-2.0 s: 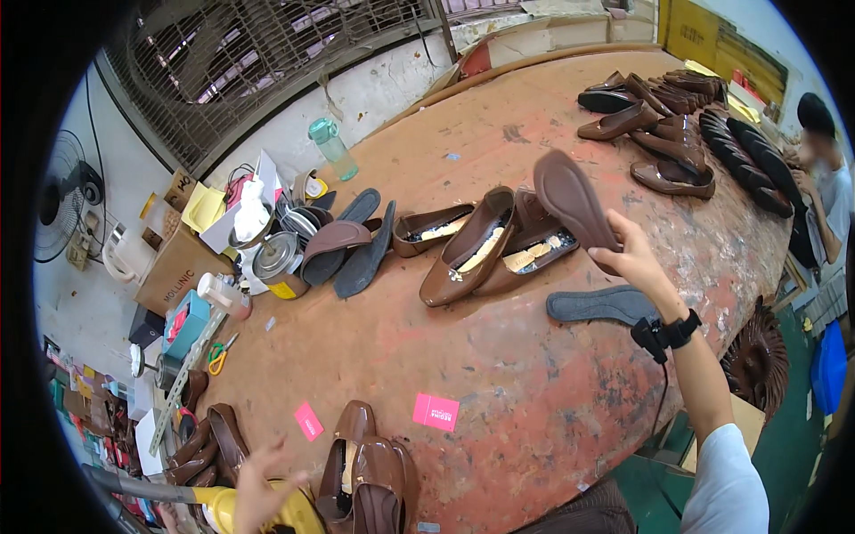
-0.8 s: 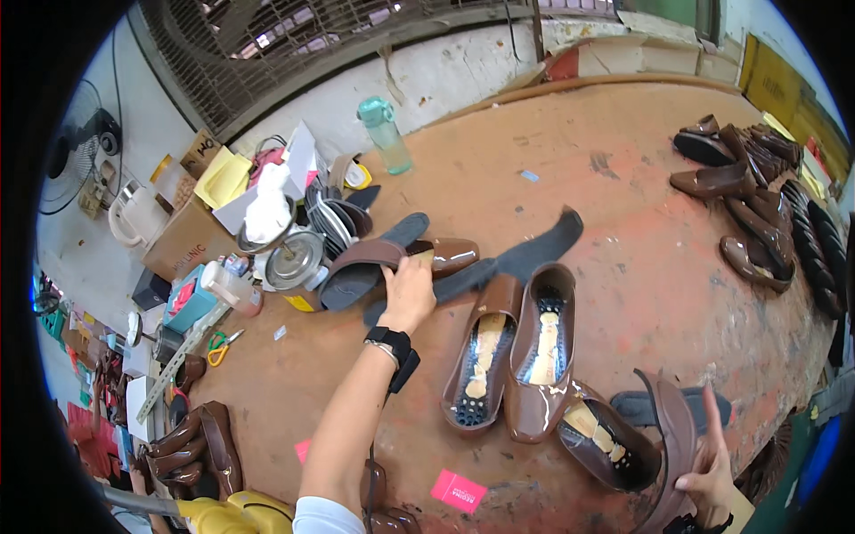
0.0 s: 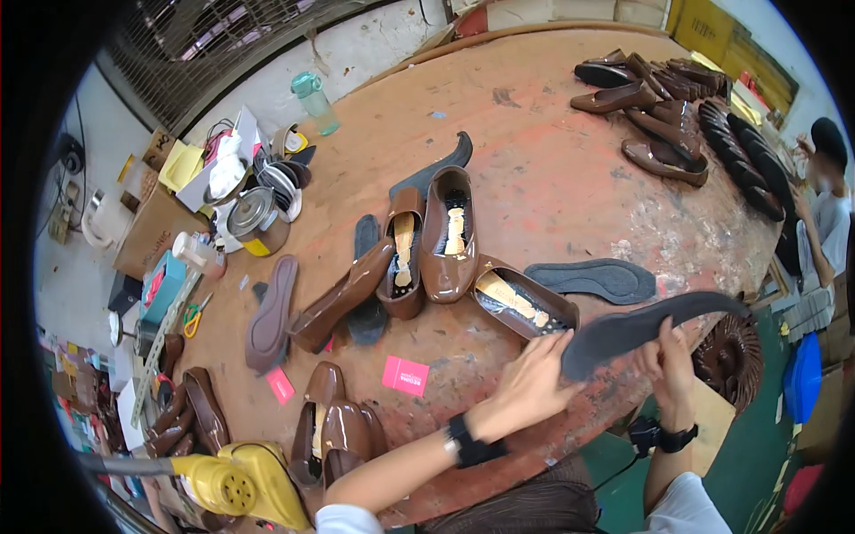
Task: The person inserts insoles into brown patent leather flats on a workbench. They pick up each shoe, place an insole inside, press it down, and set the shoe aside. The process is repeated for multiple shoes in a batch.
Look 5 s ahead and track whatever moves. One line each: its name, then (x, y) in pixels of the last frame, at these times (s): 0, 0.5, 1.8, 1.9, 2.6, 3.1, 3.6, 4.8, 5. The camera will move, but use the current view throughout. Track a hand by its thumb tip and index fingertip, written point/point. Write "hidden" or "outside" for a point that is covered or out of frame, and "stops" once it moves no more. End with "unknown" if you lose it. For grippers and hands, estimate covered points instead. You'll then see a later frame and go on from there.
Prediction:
brown patent flat shoe: (524, 303) (493, 474) (440, 468) (439, 466) (441, 476) (457, 450) (458, 440) (455, 445) (351, 432)
brown insole with gray underside: (644, 328) (633, 396) (481, 459) (480, 461) (457, 455) (479, 477) (478, 455) (458, 452) (353, 447)
left hand: (576, 381)/(569, 334) (461, 523)/(448, 518) (463, 515)/(379, 484) (448, 522)/(388, 475) (457, 497)/(423, 483) (515, 497)/(441, 470) (519, 489)/(441, 458) (478, 502)/(449, 476) (386, 508)/(350, 497)
right hand: (672, 317)/(654, 366) (660, 364)/(636, 344) (447, 500)/(436, 485) (444, 509)/(423, 495) (484, 451)/(463, 430) (500, 487)/(485, 476) (478, 425)/(473, 388) (480, 440)/(455, 428) (589, 288)/(586, 254)

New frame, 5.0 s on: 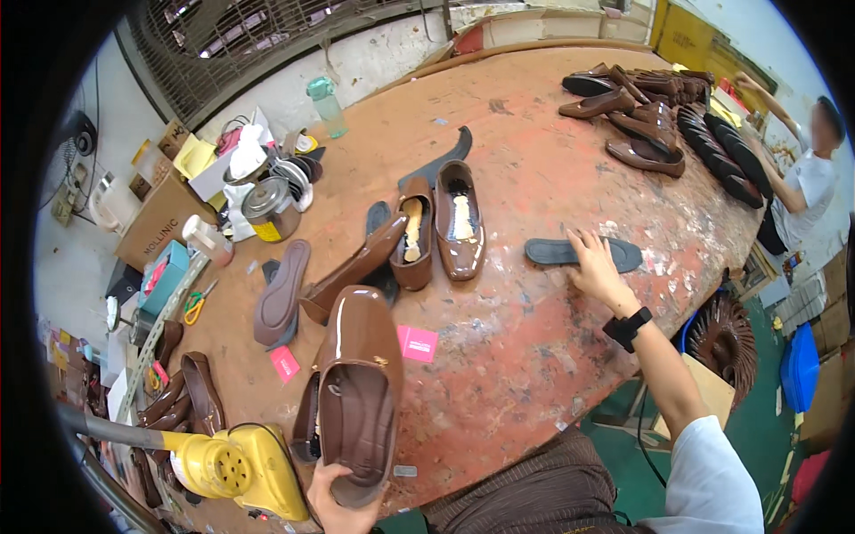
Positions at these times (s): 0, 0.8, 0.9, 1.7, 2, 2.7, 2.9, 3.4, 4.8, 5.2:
brown patent flat shoe: (359, 394) (366, 430) (368, 430) (329, 515) (338, 501) (291, 482) stops
brown patent flat shoe: (354, 270) (354, 270) (354, 270) (354, 270) (354, 270) (354, 270) (354, 270) (367, 271) (419, 399) (419, 399)
nested brown patent flats: hidden hidden hidden hidden (357, 487) (334, 496) stops
brown insole with gray underside: (358, 421) (362, 455) (365, 454) outside (343, 520) (297, 499) stops
brown insole with gray underside: (583, 254) (567, 280) (573, 281) (578, 298) stops
brown insole with gray underside: (282, 291) (282, 291) (282, 291) (282, 291) (278, 303) (567, 281) (553, 277) (572, 241) (653, 309) (657, 324)
brown insole with gray underside: (271, 272) (271, 272) (271, 272) (271, 272) (265, 289) (538, 300) (532, 296) (578, 299) (558, 323) (521, 317)
left hand: (393, 485)/(355, 472) (390, 515)/(361, 500) (403, 508)/(345, 478) outside outside (371, 497)/(329, 494) (378, 381)/(344, 344) (341, 314)/(332, 314) (547, 330)/(539, 323) (444, 430)/(417, 415)
right hand: (577, 266)/(572, 235) (560, 267)/(559, 247) (570, 277)/(576, 250) (303, 321)/(252, 303) (288, 332)/(263, 316) (558, 383)/(534, 353) (527, 322)/(546, 284) (581, 293)/(568, 259) (666, 271)/(653, 251) (670, 284)/(667, 260)

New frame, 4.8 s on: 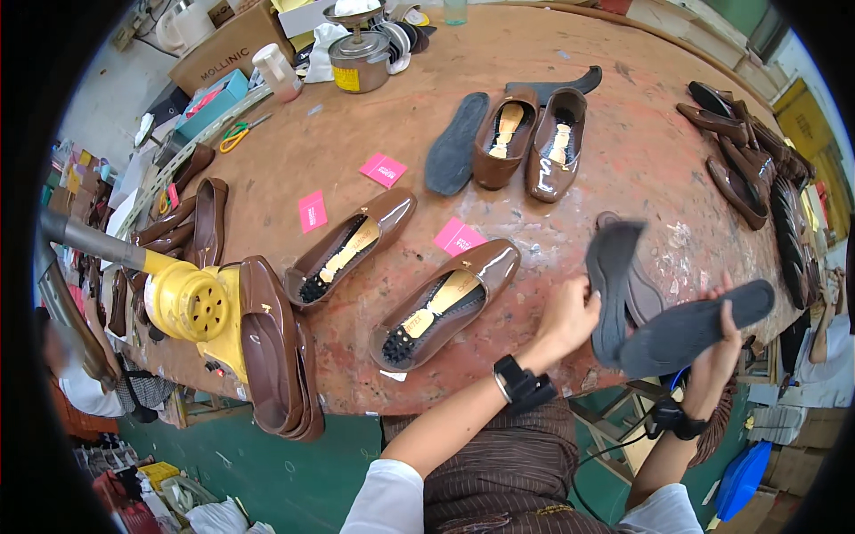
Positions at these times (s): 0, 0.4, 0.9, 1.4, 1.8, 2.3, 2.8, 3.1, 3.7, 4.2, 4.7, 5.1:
brown patent flat shoe: (445, 304) (445, 304) (393, 376) (412, 354) (413, 352) (412, 361) (463, 322) (460, 325) (462, 322) (459, 323) (462, 324) (322, 300)
brown insole with gray underside: (695, 328) (693, 344) (525, 341) (452, 363) (448, 366) (441, 365) (462, 363) (463, 353) (462, 339) (465, 350) (470, 356) (314, 330)
brown insole with gray underside: (611, 291) (585, 264) stops
left hand: (598, 292)/(592, 281) (460, 343)/(444, 313) (403, 404)/(355, 360) (417, 414)/(313, 374) (416, 431)/(333, 363) (387, 396)/(363, 375) (483, 427)/(472, 401) (486, 422)/(474, 399) (489, 430)/(475, 409) (488, 422)/(473, 400) (488, 423)/(479, 388) (337, 442)/(318, 429)
right hand: (726, 300)/(721, 276) (725, 314)/(727, 292) (466, 380)/(452, 326) (395, 407)/(384, 391) (395, 413)/(381, 398) (430, 396)/(418, 374) (484, 392)/(477, 376) (460, 331)/(453, 304) (456, 354)/(448, 313) (462, 332)/(458, 292) (455, 312)/(463, 301) (580, 281)/(553, 260)

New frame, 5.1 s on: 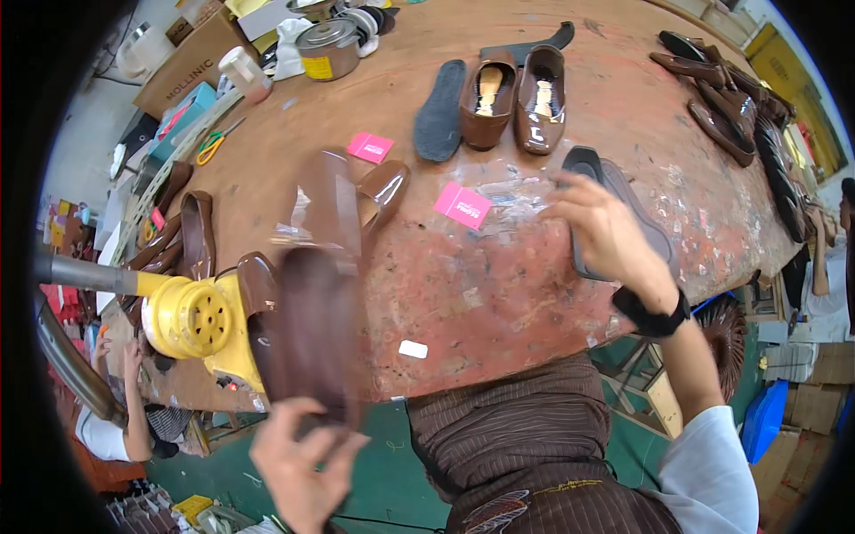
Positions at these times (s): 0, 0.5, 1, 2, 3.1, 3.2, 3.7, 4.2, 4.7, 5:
brown patent flat shoe: (318, 294) (265, 346) (266, 332) stops
brown patent flat shoe: (377, 198) (377, 198) (342, 218) (445, 308) (453, 307) (453, 305) (450, 312) (482, 288) stops
brown insole with gray underside: (315, 327) (268, 375) (264, 367) stops
brown insole with gray underside: (585, 207) (590, 244) (611, 265) (489, 319) (476, 325) (477, 324) (474, 308) (495, 293) (485, 312) (486, 309)
left hand: (362, 444)/(339, 434) (329, 454)/(296, 442) (342, 254)/(339, 248) (453, 383)/(342, 339) (447, 389)/(374, 324) (442, 386)/(384, 325) (418, 357)/(397, 347) (519, 378)/(489, 326) (515, 383)/(494, 346) (514, 388)/(496, 358)
right hand: (581, 228)/(550, 211) (591, 238)/(587, 217) (623, 215)/(603, 180) (448, 376)/(426, 349) (427, 387)/(401, 361) (427, 390)/(399, 364) (466, 345)/(446, 329) (512, 297)/(511, 260) (492, 303)/(471, 260) (486, 295)/(487, 258)

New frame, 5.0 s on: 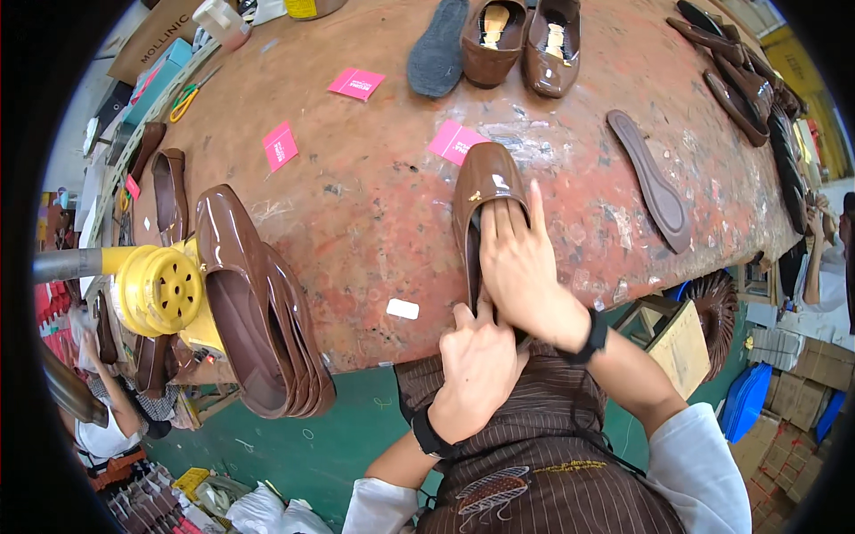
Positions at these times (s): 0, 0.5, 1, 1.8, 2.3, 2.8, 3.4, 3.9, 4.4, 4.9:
brown patent flat shoe: (489, 238) (491, 238) (493, 233) (211, 298) (212, 290) stops
brown patent flat shoe: (493, 35) (493, 35) (493, 35) (493, 35) (493, 35) (493, 90) (419, 295) (416, 288) (420, 288) (451, 285)
brown insole with gray underside: (493, 260) (492, 258) (501, 272) (221, 331) (216, 322) stops
brown insole with gray underside: (438, 47) (438, 47) (438, 47) (427, 33) (581, 220) (650, 213) (478, 281) (465, 296) (469, 294) (466, 266)
left hand: (518, 349)/(500, 315) (519, 351)/(502, 310) (520, 344)/(509, 298) (296, 383)/(273, 385) (497, 104)/(494, 42) (448, 212)/(435, 192) (437, 359)/(333, 323) (443, 358)/(318, 336) (419, 361)/(374, 309) (462, 348)/(422, 319)
right hand: (493, 245)/(496, 203) (506, 269)/(504, 216) (491, 232)/(497, 222) (451, 74)/(444, 52) (619, 245)/(628, 205) (652, 189)/(655, 139) (447, 342)/(423, 322) (426, 343)/(416, 333) (419, 361)/(391, 347) (468, 252)/(459, 210)

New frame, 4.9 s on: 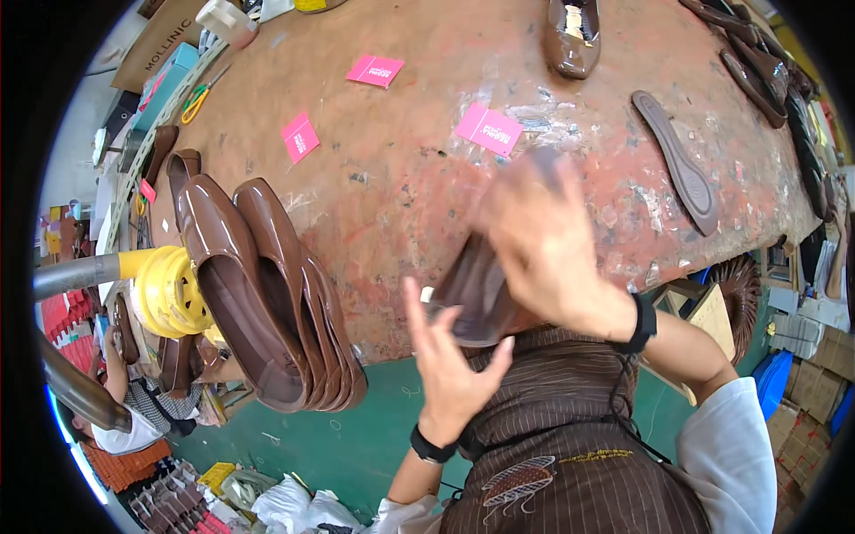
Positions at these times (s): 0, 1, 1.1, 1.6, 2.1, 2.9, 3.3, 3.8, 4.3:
brown patent flat shoe: (484, 274) (515, 231) (516, 226) (512, 231) (151, 226) (230, 283) stops
brown patent flat shoe: (572, 29) (572, 29) (572, 29) (572, 29) (578, 21) (516, 108) stops
brown insole with gray underside: (497, 254) (523, 264) (520, 247) (520, 270) (170, 279) (213, 309) (236, 323) stops
brown insole with gray underside: outside outside outside outside outside outside outside (588, 269) (574, 346)
left hand: (495, 336)/(455, 309) (548, 343)/(529, 311) (546, 351)/(529, 314) (549, 340)/(533, 303) (288, 370)/(268, 379) (340, 375)/(284, 420) (523, 212)/(427, 103) (530, 322)/(546, 285) (501, 341)/(524, 332)
right hand: (499, 239)/(489, 197) (525, 235)/(516, 199) (532, 264)/(524, 212) (510, 223)/(518, 218) (552, 66)/(567, 51) (537, 11)/outside (686, 81)/(639, 41) (662, 236)/(672, 169) (575, 363)/(523, 322)

